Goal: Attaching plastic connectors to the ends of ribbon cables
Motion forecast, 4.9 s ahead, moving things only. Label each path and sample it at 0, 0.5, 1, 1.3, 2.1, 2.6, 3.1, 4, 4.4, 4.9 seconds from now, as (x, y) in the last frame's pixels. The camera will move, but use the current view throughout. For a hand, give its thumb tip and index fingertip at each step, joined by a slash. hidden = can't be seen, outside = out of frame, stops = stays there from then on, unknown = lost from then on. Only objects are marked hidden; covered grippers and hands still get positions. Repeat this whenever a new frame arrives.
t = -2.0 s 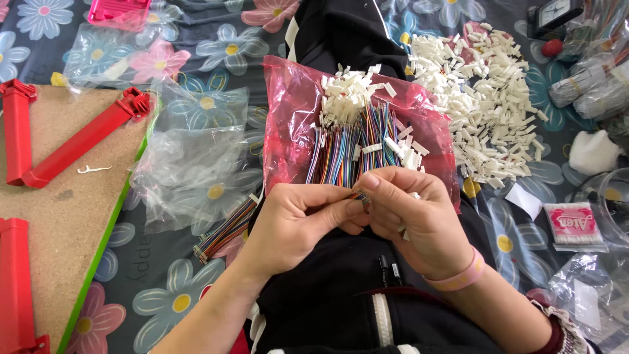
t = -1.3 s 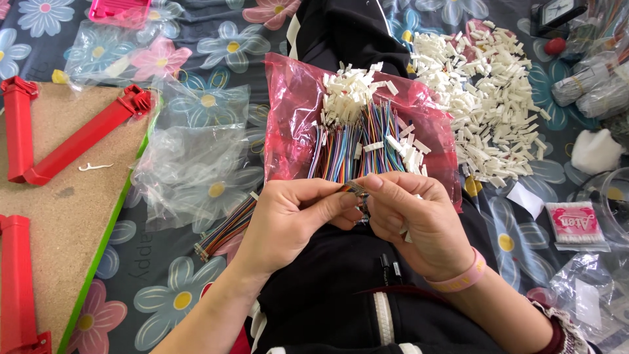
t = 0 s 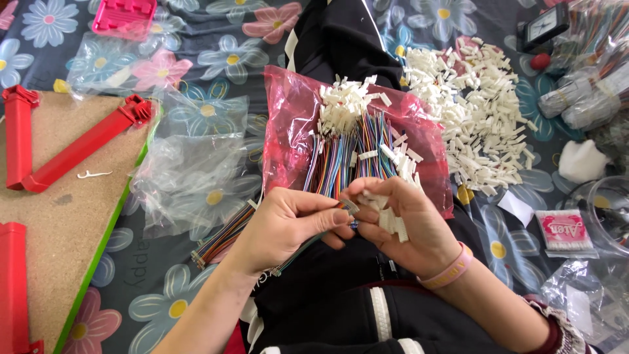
multicolored ribbon cable: (309, 242) (316, 229) (322, 228) (316, 226) (301, 222) (296, 223) (294, 224) (292, 227) (291, 229) (297, 230)
handful of white plastic connectors: (390, 218) (397, 225) (410, 230) (414, 233) (414, 233) (414, 234) (411, 235) (411, 241) stops
small white plastic connector: hidden hidden (372, 198) (367, 197) (364, 202) (364, 205) (362, 206) (359, 212) (356, 213) (364, 217)
left hand: (346, 219)/(352, 222) (359, 202)/(362, 202) (375, 214)/(377, 211) (371, 224)/(371, 220) (354, 226)/(355, 226) (350, 228)/(352, 230) (351, 228)/(353, 230) (347, 233)/(349, 235) (345, 236)/(350, 235) (350, 237)/(353, 235)
right hand: (371, 186)/(353, 191) (359, 196)/(349, 186) (371, 200)/(365, 192) (371, 212)/(365, 202) (372, 210)/(362, 204) (371, 215)/(362, 206) (369, 216)/(359, 209) (368, 222)/(360, 216) (365, 222)/(359, 218) (371, 220)/(363, 215)

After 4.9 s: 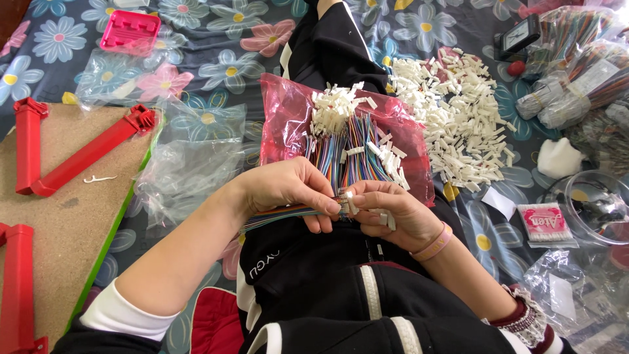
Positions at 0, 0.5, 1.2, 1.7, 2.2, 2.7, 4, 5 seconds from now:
multicolored ribbon cable: (290, 211) (295, 212) (305, 221) (295, 226) (289, 220) (285, 218) (288, 216) hidden
handful of white plastic connectors: (388, 219) (384, 213) (383, 212) (382, 211) (391, 222) (390, 225) (372, 204) (388, 185)
left hand: (337, 215)/(340, 215) (344, 203)/(344, 203) (349, 201)/(351, 200) (342, 210)/(344, 212) (336, 217)/(337, 219) (332, 217)/(336, 218) (328, 207)/(333, 216) (267, 182)/(262, 173)
right hand: (356, 202)/(349, 198) (356, 193)/(344, 179) (358, 181)/(350, 185) (350, 199)/(341, 185) (352, 205)/(346, 200) (349, 207)/(342, 200) (338, 204)/(341, 196) (380, 157)/(368, 165)

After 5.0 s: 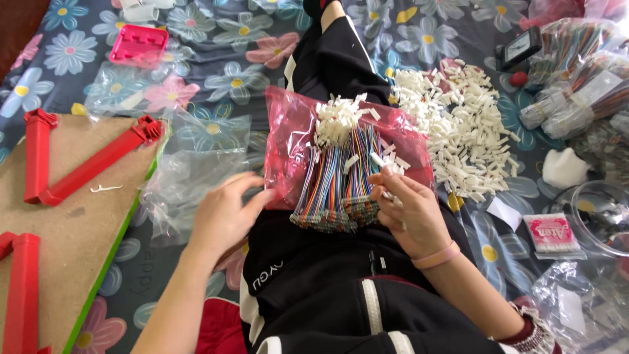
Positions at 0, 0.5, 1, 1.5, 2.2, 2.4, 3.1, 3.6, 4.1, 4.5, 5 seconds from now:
multicolored ribbon cable: hidden (303, 180) (325, 156) (302, 180) (315, 235) (316, 240) (315, 232) (318, 236) (316, 236) (315, 235) (311, 233)
handful of white plastic connectors: (391, 197) hidden hidden hidden hidden hidden hidden (392, 226) (392, 227) (390, 227) hidden
left hand: (270, 194)/(266, 184) (342, 227)/(331, 226) (348, 205)/(354, 203) (286, 146)/(297, 138) (358, 205)/(357, 207) (359, 210)/(356, 213) (357, 196)/(360, 196) (361, 200)/(363, 199) (357, 202)/(359, 200) (356, 201)/(358, 198) (352, 197)/(354, 194)
right hand: (383, 169)/(371, 177) (338, 214)/(325, 223) (340, 225)/(342, 234) (334, 224)/(346, 240) (357, 178)/(346, 178) (361, 183)/(351, 184) (370, 164)/(354, 175) (364, 176)/(357, 183) (365, 178)/(357, 189) (367, 182)/(354, 186) (367, 181)/(357, 184)

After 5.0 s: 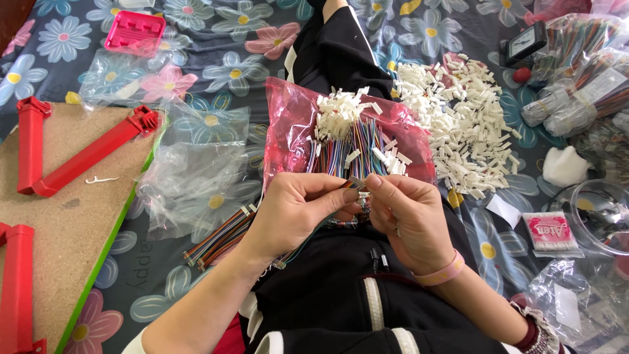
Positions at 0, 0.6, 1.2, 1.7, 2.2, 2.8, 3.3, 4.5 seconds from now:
multicolored ribbon cable: (314, 231) (341, 188) (313, 227) (317, 237) (321, 238) (315, 241) (313, 241) (308, 242)
handful of white plastic connectors: hidden hidden hidden hidden (380, 208) (381, 222) stops
small white plastic connector: hidden hidden hidden hidden hidden hidden (346, 196) (350, 211)
left hand: (357, 195)/(360, 192) (354, 194)/(360, 194) (345, 189)/(348, 192) (356, 202)/(361, 202) (362, 208)/(367, 211) (358, 217)/(361, 220) (353, 219)/(360, 224) (352, 229)/(352, 234)
right hand: (372, 178)/(362, 181) (367, 180)/(360, 185) (361, 180)/(353, 181) (356, 185)/(348, 182) (384, 179)/(349, 165) (358, 186)/(347, 185) (354, 195)/(349, 188) (350, 208)/(341, 201)

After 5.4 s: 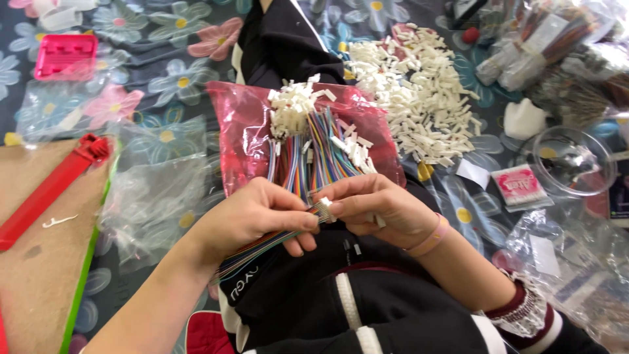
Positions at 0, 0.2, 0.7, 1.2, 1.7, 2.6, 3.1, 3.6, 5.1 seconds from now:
multicolored ribbon cable: (269, 242) (265, 242) (260, 243) (257, 245) (256, 245) (254, 248) (252, 246) (254, 246) (270, 238)
handful of white plastic connectors: (378, 220) (378, 219) (374, 222) (358, 203) (353, 202) stops
small white plastic connector: (325, 205) (325, 203) (321, 206) (317, 208) (318, 209) (317, 211) (316, 214) (319, 212) (318, 206)
left hand: (318, 227)/(318, 230) (317, 226)/(320, 228) (313, 230)/(316, 229) (310, 235)/(310, 234) (308, 233)/(309, 234) (307, 231)/(307, 233) (306, 234)/(309, 233) (307, 232)/(311, 235) (300, 210)/(306, 228)
right hand: (334, 212)/(323, 201) (335, 211)/(324, 200) (331, 214)/(320, 204) (323, 218)/(316, 204) (323, 220)/(320, 207) (319, 219)/(317, 207) (319, 220)/(317, 209) (322, 218)/(320, 208) (318, 210)/(319, 205)

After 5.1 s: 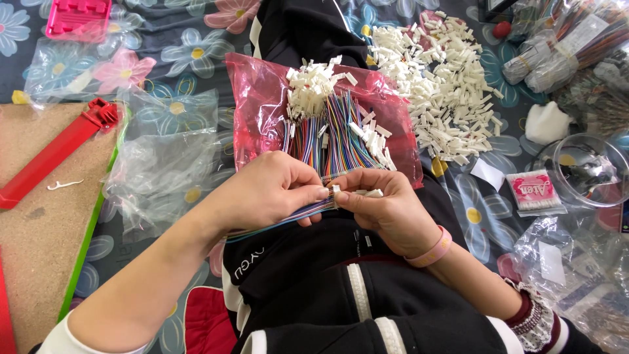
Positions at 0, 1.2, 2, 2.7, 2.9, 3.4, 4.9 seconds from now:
multicolored ribbon cable: (285, 220) (303, 211) (309, 208) (313, 205) (309, 207) (322, 197) (307, 194)
left hand: (320, 194)/(324, 213) (318, 193)/(310, 208) (319, 198)/(320, 214) (323, 188)/(319, 198) (311, 195)/(308, 206) (322, 188)/(311, 200) (325, 194)/(315, 204)

